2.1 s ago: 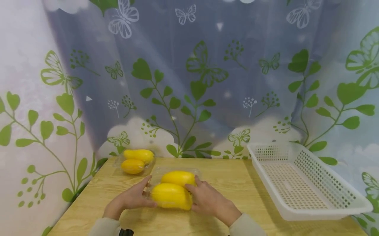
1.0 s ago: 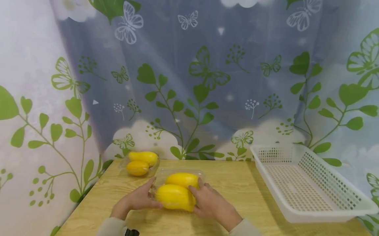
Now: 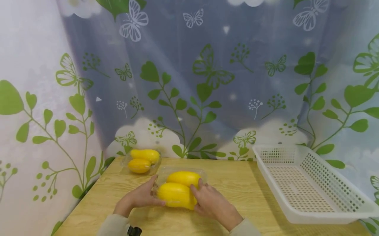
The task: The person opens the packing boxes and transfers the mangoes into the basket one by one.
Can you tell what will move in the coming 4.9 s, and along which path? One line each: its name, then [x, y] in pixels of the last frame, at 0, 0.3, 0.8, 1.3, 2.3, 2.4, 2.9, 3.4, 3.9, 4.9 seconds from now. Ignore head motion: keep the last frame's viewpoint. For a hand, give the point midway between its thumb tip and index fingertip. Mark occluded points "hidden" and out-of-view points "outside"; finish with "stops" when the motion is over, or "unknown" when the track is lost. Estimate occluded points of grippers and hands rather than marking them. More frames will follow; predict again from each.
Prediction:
clear plastic clamshell box: [181, 188] [181, 188] [181, 188] [181, 188] [182, 188] [182, 187] [182, 187] [184, 185] [185, 183] [186, 183]
yellow mango: [177, 195] [177, 195] [177, 195] [177, 195] [177, 194] [178, 194] [179, 194] [181, 192] [182, 189] [185, 189]
right hand: [194, 191] [195, 191] [194, 192] [194, 191] [195, 190] [196, 190] [196, 187] [205, 177] [206, 179] [205, 180]

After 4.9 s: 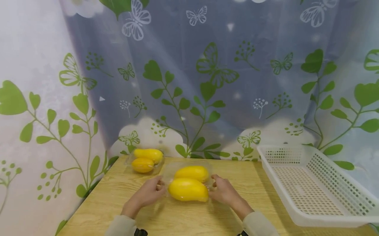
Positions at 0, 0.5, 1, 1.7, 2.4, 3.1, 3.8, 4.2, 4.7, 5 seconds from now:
clear plastic clamshell box: [189, 183] [191, 183] [191, 183] [195, 182] [200, 182] [204, 182] [208, 182] stops
yellow mango: [188, 189] [189, 189] [190, 191] [195, 191] [199, 191] [204, 191] [207, 190] stops
left hand: [167, 179] [168, 176] [169, 178] [174, 178] [178, 177] [182, 176] [185, 175] [187, 175] stops
right hand: [209, 181] [210, 181] [214, 180] [217, 181] [222, 180] [226, 181] [229, 181] stops

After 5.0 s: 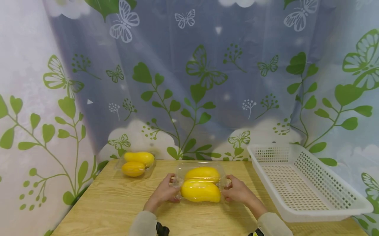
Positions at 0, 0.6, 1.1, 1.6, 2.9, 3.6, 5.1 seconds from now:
right hand: [223, 182] [222, 181] [223, 181] [222, 180] [222, 181] [222, 180] [223, 166]

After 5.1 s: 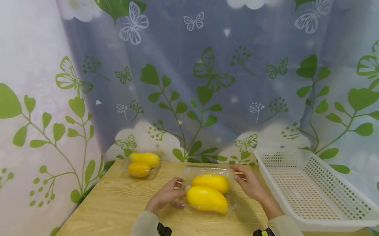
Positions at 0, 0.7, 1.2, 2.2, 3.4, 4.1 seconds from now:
right hand: [229, 169] [230, 158] [230, 155] [234, 162] [231, 168] [230, 169]

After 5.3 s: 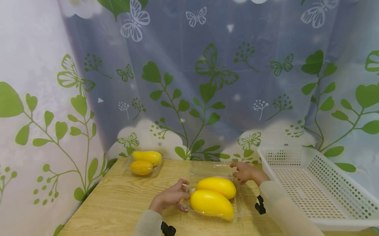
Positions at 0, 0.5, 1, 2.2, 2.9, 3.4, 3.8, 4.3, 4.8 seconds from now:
right hand: [229, 168] [224, 166] [211, 178] [202, 197] [201, 199] [200, 198] [200, 199] [199, 198] [201, 196]

